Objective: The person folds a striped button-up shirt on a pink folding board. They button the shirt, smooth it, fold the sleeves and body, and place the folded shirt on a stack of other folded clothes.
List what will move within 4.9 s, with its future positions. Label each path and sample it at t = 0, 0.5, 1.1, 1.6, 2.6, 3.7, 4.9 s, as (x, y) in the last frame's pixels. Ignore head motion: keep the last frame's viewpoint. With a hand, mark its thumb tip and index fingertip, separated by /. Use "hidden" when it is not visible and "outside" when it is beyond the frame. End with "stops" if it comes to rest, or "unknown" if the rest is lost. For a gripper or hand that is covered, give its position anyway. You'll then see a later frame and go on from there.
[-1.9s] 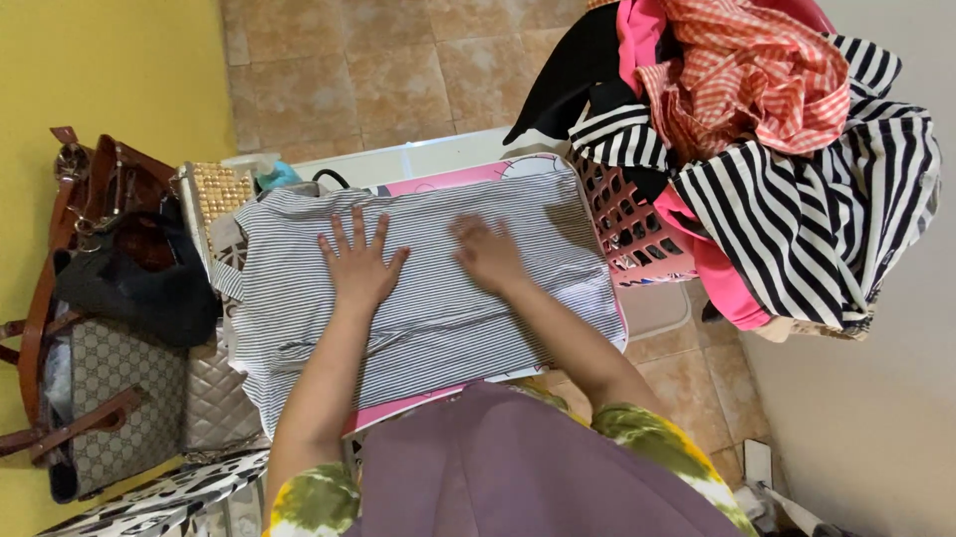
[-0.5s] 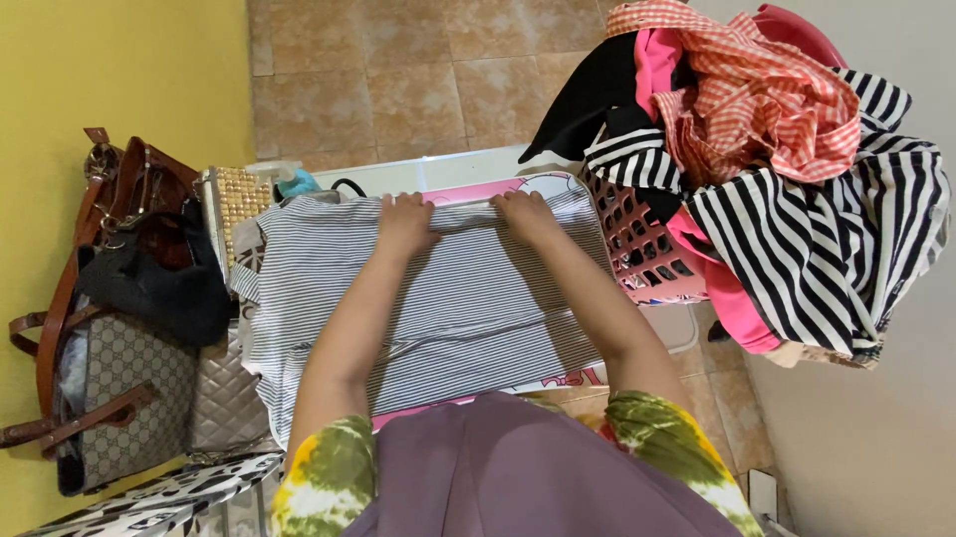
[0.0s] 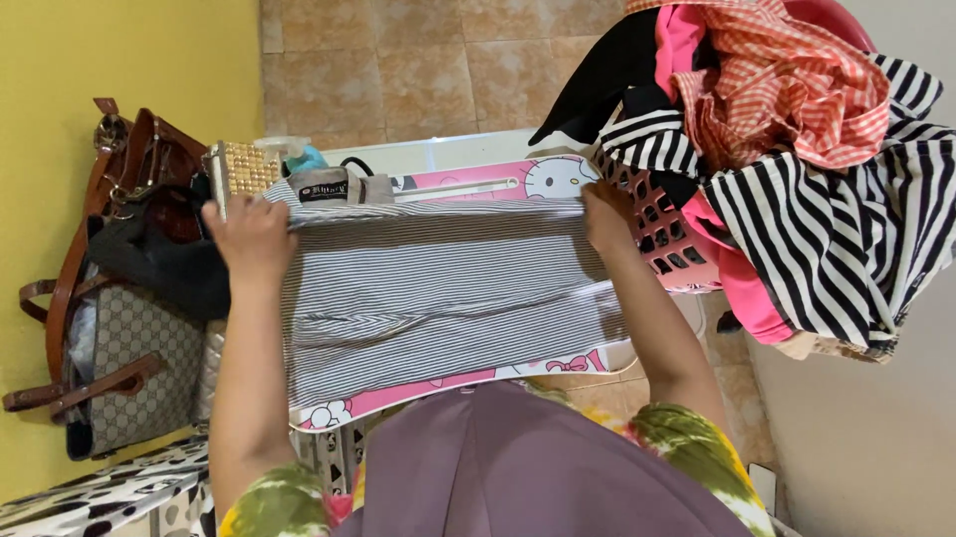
thin-striped button-up shirt: (445, 295) (441, 310) (444, 312) (440, 309) (440, 315) (400, 321) (394, 318)
left hand: (295, 230)/(286, 220) (324, 337)/(293, 335) (299, 302)/(283, 259) (409, 299)/(383, 266) (384, 324)/(349, 297) (461, 309)/(448, 284) (461, 298)/(427, 266)
right hand: (591, 211)/(586, 208) (598, 256)/(596, 262) (603, 286)/(594, 258) (453, 289)/(451, 259) (583, 271)/(616, 254) (532, 285)/(534, 266) (502, 287)/(511, 263)

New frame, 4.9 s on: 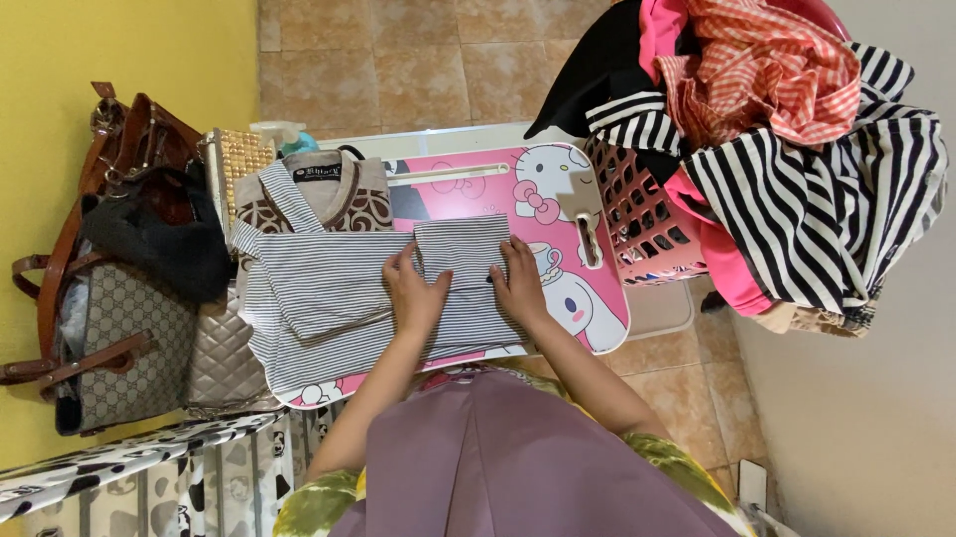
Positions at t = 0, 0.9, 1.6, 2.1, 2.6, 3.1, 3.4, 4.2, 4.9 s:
thin-striped button-up shirt: (385, 295) (383, 296) (403, 294) (408, 296) (430, 265) (469, 246) (477, 254) (487, 261) (477, 237)
left hand: (452, 277)/(418, 244) (435, 309)/(423, 269) (332, 267)/(255, 268) (331, 283)/(307, 286) (377, 302)/(356, 306) (417, 307)/(418, 322) (434, 248)/(464, 230) (426, 315)/(466, 303) (439, 249)/(427, 245)
right hand: (493, 266)/(501, 243) (471, 280)/(482, 250) (504, 282)/(517, 268) (505, 282)/(514, 261) (511, 205)/(516, 184) (509, 235)/(511, 206) (513, 254)/(505, 232) (552, 321)/(519, 305) (523, 234)/(528, 238)

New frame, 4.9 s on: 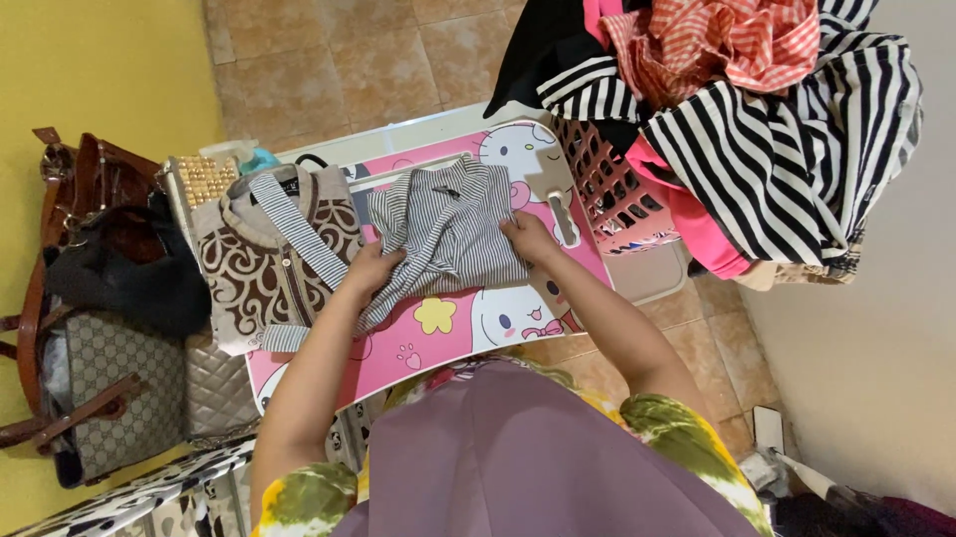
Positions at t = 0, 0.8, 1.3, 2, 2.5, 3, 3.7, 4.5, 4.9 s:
left hand: (410, 250)/(400, 247) (369, 335)/(360, 321) (387, 308)/(383, 271) (406, 270)/(404, 272) (403, 283)/(395, 265) (415, 251)/(415, 230) (402, 278)/(384, 248) (384, 231)/(375, 218) (448, 302)/(443, 300)
right hand: (495, 222)/(501, 225) (477, 232)/(481, 204) (482, 231)/(479, 203) (511, 240)/(523, 241) (505, 249)/(502, 229) (475, 242)/(467, 238) (480, 214)/(490, 183) (439, 305)/(429, 298) (483, 296)/(490, 288)

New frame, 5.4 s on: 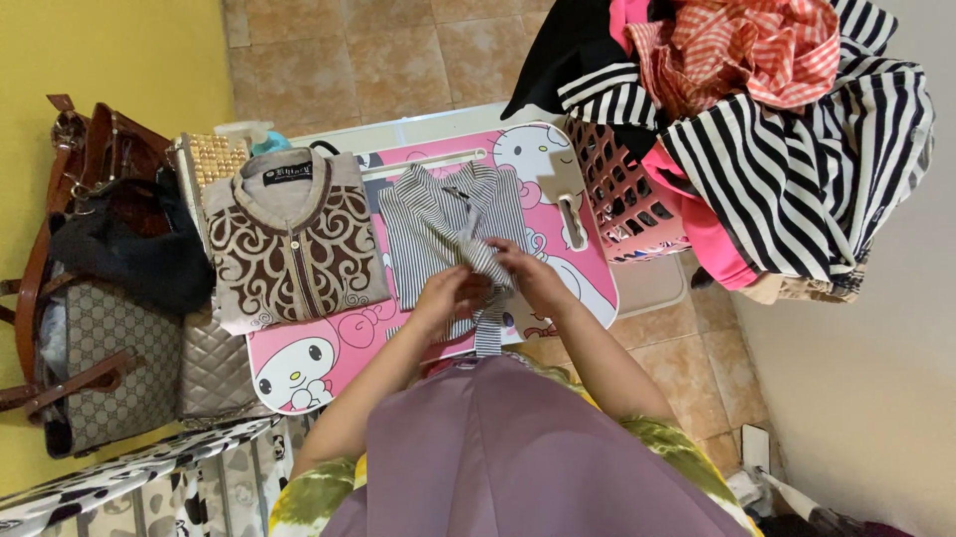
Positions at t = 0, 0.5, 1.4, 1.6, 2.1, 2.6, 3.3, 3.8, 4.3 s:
left hand: (469, 270)/(475, 267) (458, 294)/(418, 261) (434, 293)/(411, 284) (443, 276)/(437, 271) (415, 250)/(410, 223) (460, 227)/(441, 208) (431, 267)/(423, 245) (466, 243)/(461, 230) (468, 239)/(458, 202)
right hand: (503, 252)/(485, 258) (473, 274)/(475, 257) (480, 232)/(463, 217) (479, 224)/(466, 208) (460, 263)/(466, 250) (514, 280)/(504, 252) (507, 247)/(496, 253) (523, 273)/(510, 253) (557, 262)/(533, 237)

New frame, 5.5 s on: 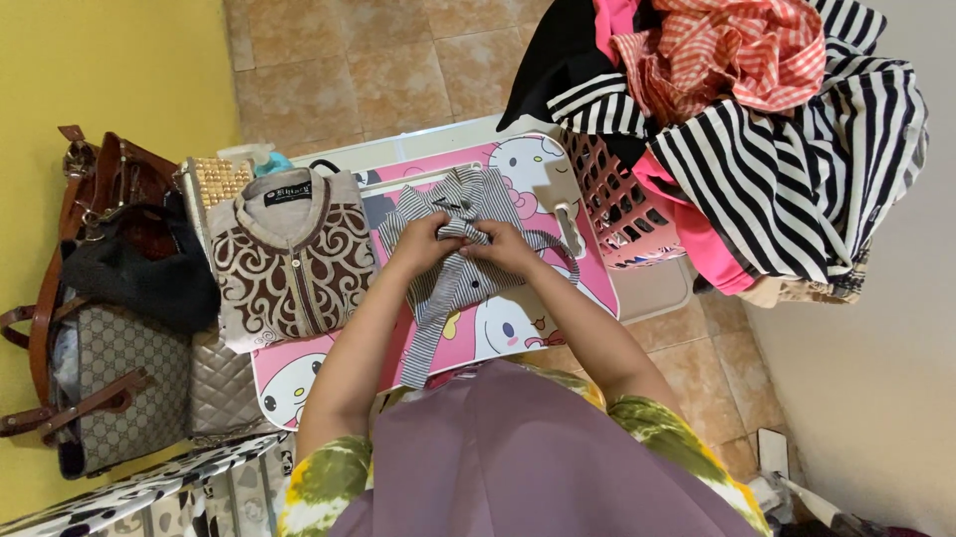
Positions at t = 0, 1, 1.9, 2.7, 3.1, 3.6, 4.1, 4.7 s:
thin-striped button-up shirt: (459, 245) (458, 244) (468, 226) (464, 248) stops
left hand: (462, 244)/(452, 229) (444, 237)/(443, 226) (450, 203)/(445, 190) (444, 220)/(429, 182) (389, 230)/(368, 219) (419, 236)/(414, 239) (423, 229)/(407, 240) (428, 218)/(429, 218)
right hand: (460, 252)/(461, 236) (473, 243)/(472, 229) (463, 255)/(472, 249) (468, 274)/(483, 276) (475, 254)/(485, 260) (491, 231)/(496, 232) (503, 217)/(494, 212) (481, 260)/(496, 254)

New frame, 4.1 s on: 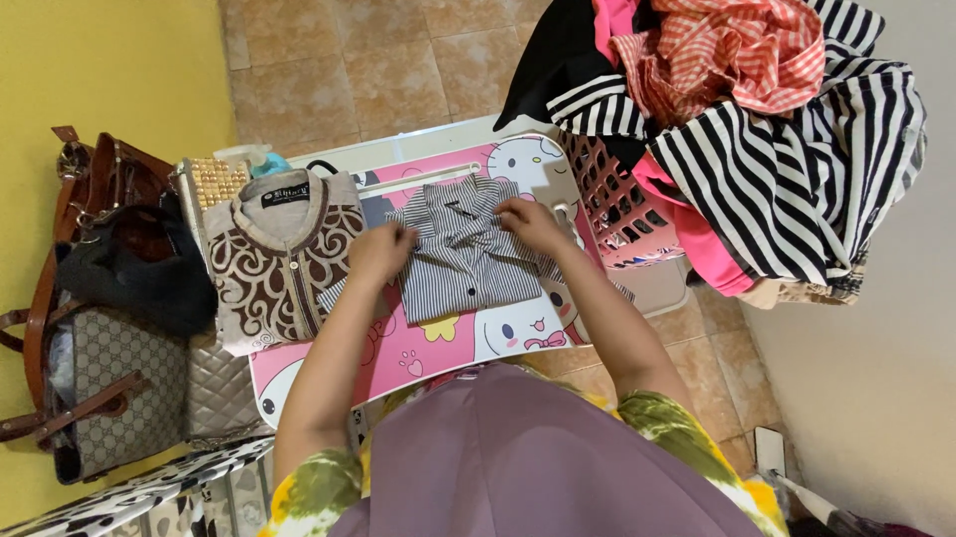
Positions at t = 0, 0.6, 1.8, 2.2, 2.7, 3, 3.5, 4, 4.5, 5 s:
left hand: (420, 232)/(405, 244) (426, 222)/(427, 222) (480, 281)/(434, 244) (483, 291)/(430, 249) (437, 218)/(410, 201) (410, 239)/(406, 235) (431, 234)/(439, 222) (456, 239)/(445, 222) (446, 254)/(450, 228) (461, 243)/(439, 222)
right hand: (501, 220)/(492, 215) (480, 263)/(494, 256) (460, 228)/(466, 223) (468, 244)/(471, 235) (475, 259)/(484, 243) (515, 283)/(515, 276) (507, 197)/(496, 196) (459, 236)/(456, 212) (463, 237)/(454, 230) (460, 234)/(473, 221)

